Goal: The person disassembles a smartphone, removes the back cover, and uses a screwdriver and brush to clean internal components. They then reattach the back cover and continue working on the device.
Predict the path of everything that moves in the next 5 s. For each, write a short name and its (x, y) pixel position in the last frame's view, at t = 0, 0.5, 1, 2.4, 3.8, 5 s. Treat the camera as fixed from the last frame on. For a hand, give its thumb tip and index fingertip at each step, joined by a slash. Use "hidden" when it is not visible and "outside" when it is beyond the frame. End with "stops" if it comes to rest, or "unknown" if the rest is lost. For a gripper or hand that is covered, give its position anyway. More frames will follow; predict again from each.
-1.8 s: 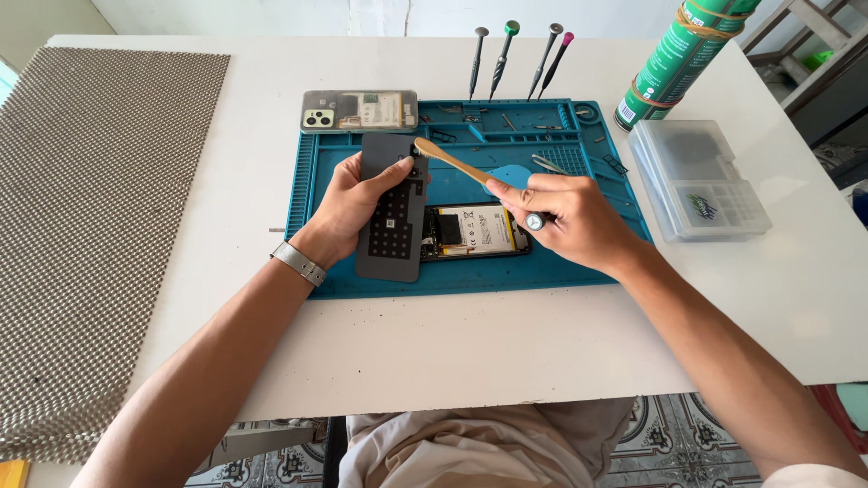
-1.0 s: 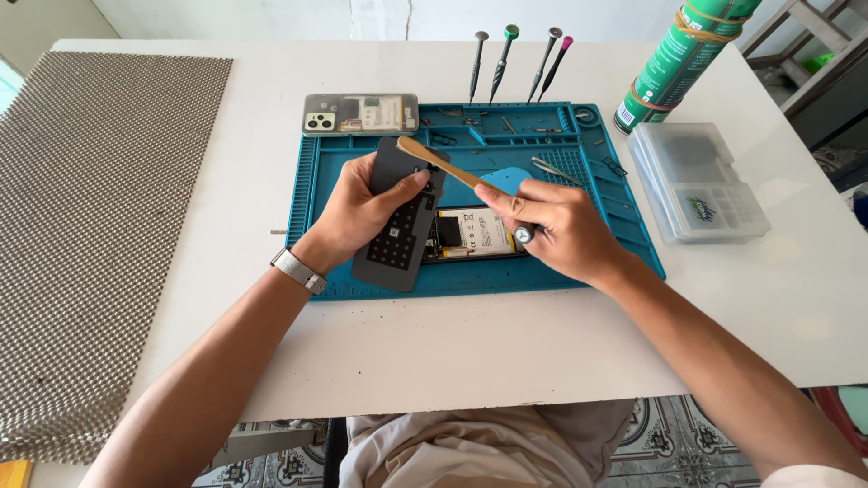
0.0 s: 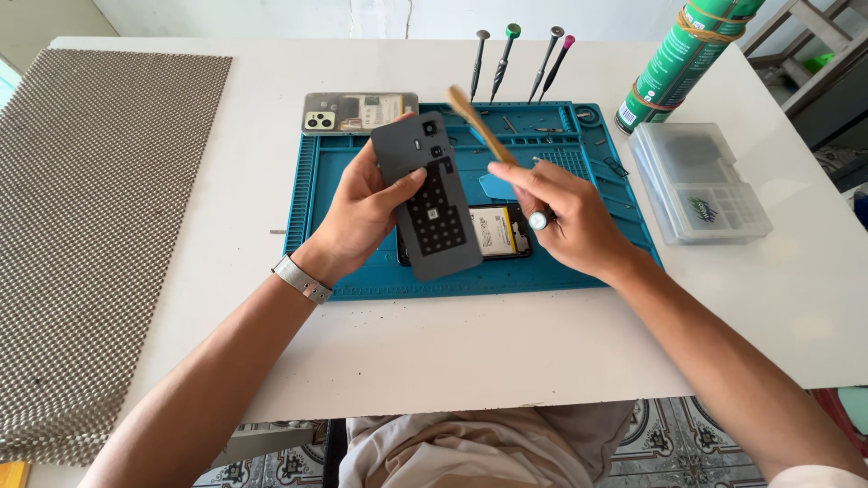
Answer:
dark phone back cover: (426, 195) (446, 177) (438, 165) (439, 174) (445, 178) (435, 168)
wooden toothbrush: (491, 140) (491, 141) (520, 114) (461, 201) (452, 202) (512, 161)
black precision screwdriver with silver cap: (540, 218) (553, 218) (563, 209) (545, 246) (531, 292) (610, 178)
left hand: (420, 174)/(417, 127) (425, 169)/(420, 157) (414, 161)/(417, 161) (426, 168)/(425, 157) (430, 170)/(429, 166) (414, 163)/(421, 127)
right hand: (519, 198)/(492, 171) (519, 201)/(522, 213) (524, 184)/(524, 187) (500, 231)/(500, 195) (489, 278)/(501, 229) (550, 170)/(554, 186)

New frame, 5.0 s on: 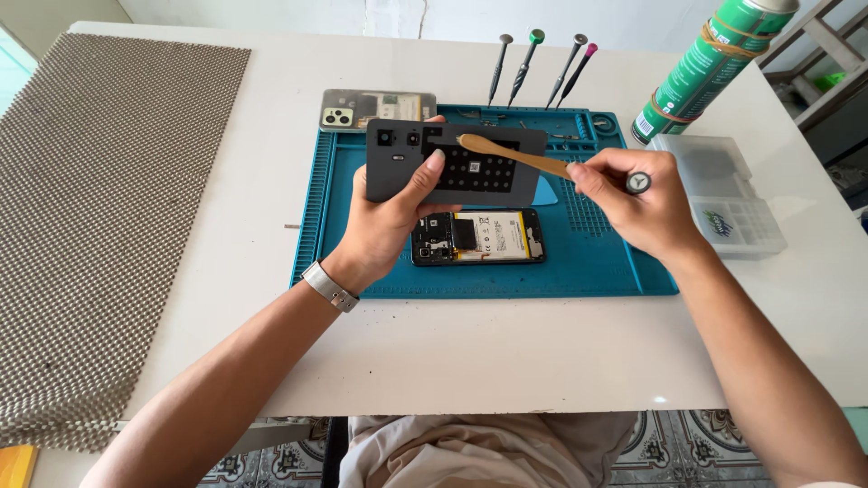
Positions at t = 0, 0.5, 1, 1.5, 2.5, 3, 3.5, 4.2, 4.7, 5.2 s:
dark phone back cover: (456, 164) (446, 162) (454, 170) (439, 157) (420, 144) (419, 141) (422, 142) (435, 135) (443, 133) (414, 117)
wooden toothbrush: (532, 160) (530, 160) (541, 155) (547, 149) (556, 144) (553, 145) (539, 182) (516, 177) (496, 182) (497, 161)
black precision screwdriver with silver cap: (632, 182) (621, 184) (632, 171) (636, 160) (647, 159) (647, 158) (631, 173) (610, 178) (574, 205) (565, 205)
left hand: (436, 157)/(443, 121) (429, 158)/(436, 124) (438, 168)/(448, 131) (421, 157)/(430, 128) (403, 141)/(408, 108) (400, 139)/(411, 128) (403, 140)/(406, 108) (390, 128)/(422, 141) (404, 144)/(424, 140) (383, 134)/(402, 125)
right hand: (571, 171)/(573, 188) (567, 171)/(570, 187) (574, 161)/(582, 181) (579, 155)/(585, 178) (588, 154)/(596, 182) (584, 163)/(589, 185) (575, 173)/(582, 191) (557, 181)/(562, 193) (537, 193)/(544, 212) (532, 190)/(540, 215)

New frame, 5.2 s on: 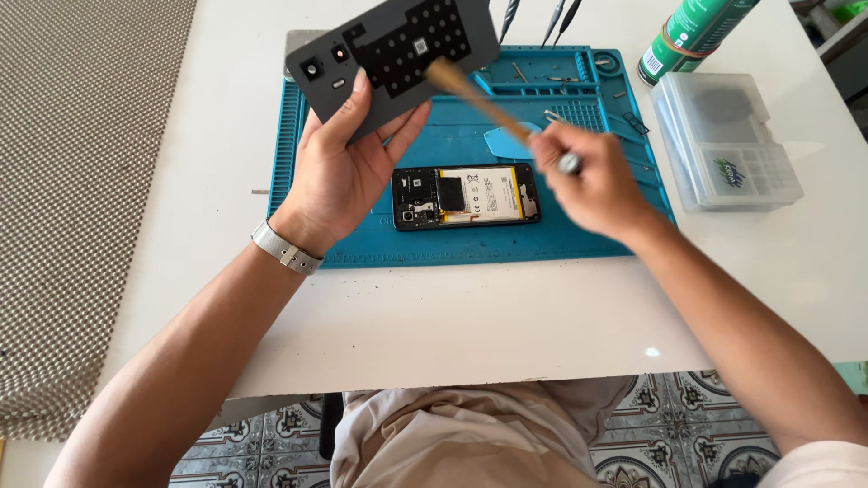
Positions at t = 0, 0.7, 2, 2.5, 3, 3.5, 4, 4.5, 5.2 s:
dark phone back cover: (396, 57) (420, 74) (417, 66) (417, 64) (416, 62) (416, 75) (463, 108) (457, 96) (466, 107)
wooden toothbrush: (494, 113) (468, 157) (498, 116) (529, 88) (517, 92) (526, 92) (475, 147) (469, 155) (460, 168)
black precision screwdriver with silver cap: (570, 163) (548, 197) (574, 168) (598, 151) (595, 159) (608, 169) (560, 191) (559, 193) (547, 206)
left hand: (359, 79)/(382, 68) (363, 81)/(377, 25) (308, 66)/(374, 22) (303, 63)/(371, 21) (300, 62)/(368, 19) (299, 64)/(370, 21) (350, 80)/(436, 55) (358, 88)/(413, 43) (366, 90)/(435, 59)
right hand: (534, 146)/(541, 174) (515, 173)/(523, 191) (528, 156)/(533, 177) (553, 137)/(553, 164) (553, 138)/(556, 171) (564, 136)/(569, 174) (520, 169)/(529, 199) (516, 175)/(527, 199) (506, 189)/(523, 211)

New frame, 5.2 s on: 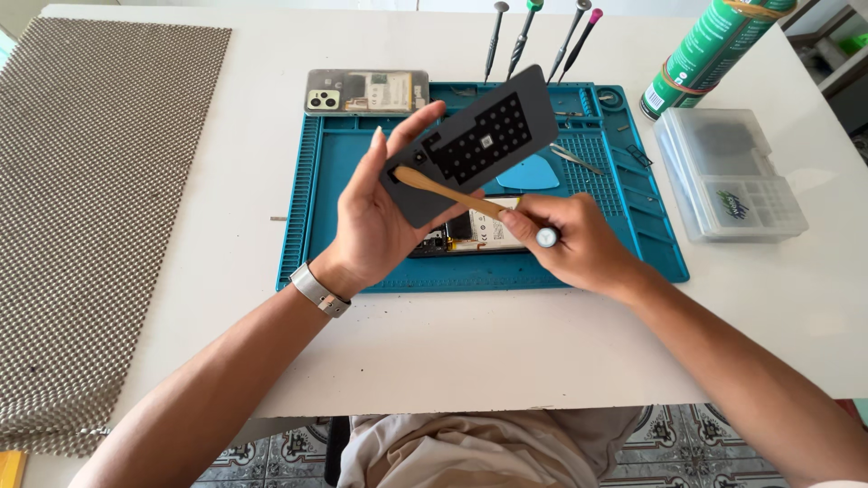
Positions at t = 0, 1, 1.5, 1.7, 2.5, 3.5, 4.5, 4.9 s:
dark phone back cover: (468, 146) (467, 143) (481, 161) (440, 130) (442, 127) (448, 126) (465, 161) (443, 143)
wooden toothbrush: (464, 199) (471, 191) (478, 196) (531, 117) (453, 209) (463, 198) (550, 162) (530, 161)
black precision screwdriver with silver cap: (547, 235) (556, 218) (562, 213) (609, 170) (538, 229) (547, 223) (594, 166) (608, 178)
left hand: (378, 133)/(439, 104) (376, 129)/(442, 103) (394, 141)/(457, 123) (364, 124)/(418, 94) (378, 141)/(423, 91) (372, 139)/(422, 93) (440, 224)/(460, 140) (435, 203)/(425, 96)
right hand: (507, 219)/(524, 239) (516, 209)/(526, 226) (523, 202)/(530, 216) (566, 151)/(574, 181) (504, 212)/(519, 228) (513, 204)/(520, 219) (567, 161)/(589, 184) (569, 160)/(582, 192)

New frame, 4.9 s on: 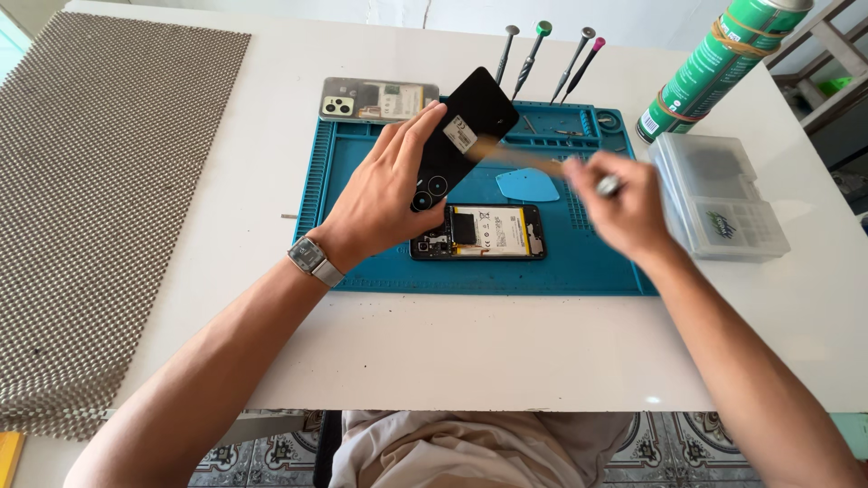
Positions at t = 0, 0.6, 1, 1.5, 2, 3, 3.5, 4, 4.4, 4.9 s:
dark phone back cover: (453, 145) (471, 175) (427, 171) (437, 171) stops
wooden toothbrush: (537, 163) (567, 149) (550, 154) stops
black precision screwdriver with silver cap: (606, 186) (611, 163) (630, 163) (579, 145) (592, 152) (555, 177) (559, 182) (553, 186) stops
left hand: (441, 202)/(439, 99) (429, 225)/(469, 147) (406, 207)/(434, 158) (407, 199)/(432, 166) (410, 191)/(428, 168) (443, 213)/(459, 185) (455, 220)/(463, 198) (454, 222)/(464, 201) (469, 227)/(486, 200) outside
right hand: (570, 167)/(581, 198) (595, 150)/(608, 172) (598, 148)/(602, 160) (572, 162)/(583, 128) (584, 163)/(610, 111) (544, 191)/(571, 135) (537, 186)/(576, 148) (549, 189)/(574, 157) (547, 190)/(572, 155) (552, 192)/(570, 145)

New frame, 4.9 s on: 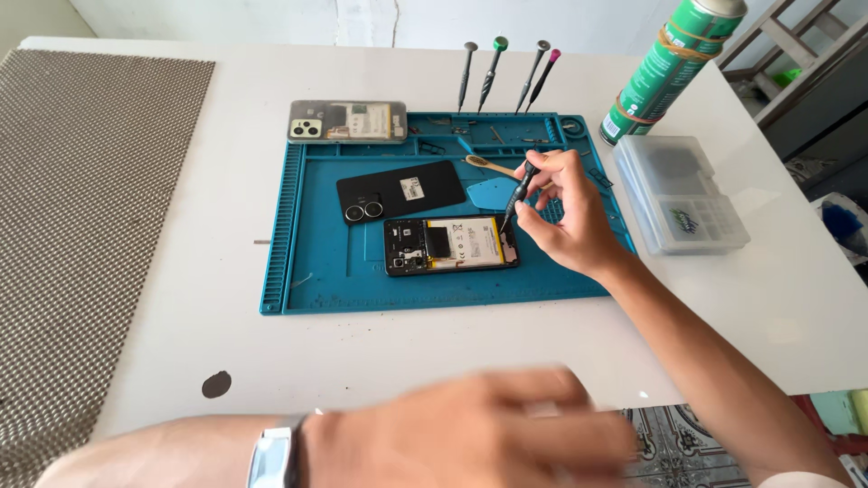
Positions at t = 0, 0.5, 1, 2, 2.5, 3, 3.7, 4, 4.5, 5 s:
left hand: outside (525, 387)/(567, 349) (487, 260)/(514, 206) (466, 277)/(487, 206) (465, 278)/(486, 219) (467, 281)/(491, 207) (482, 259)/(483, 227) (483, 259)/(481, 228) (483, 253)/(488, 236) (480, 250)/(483, 243)

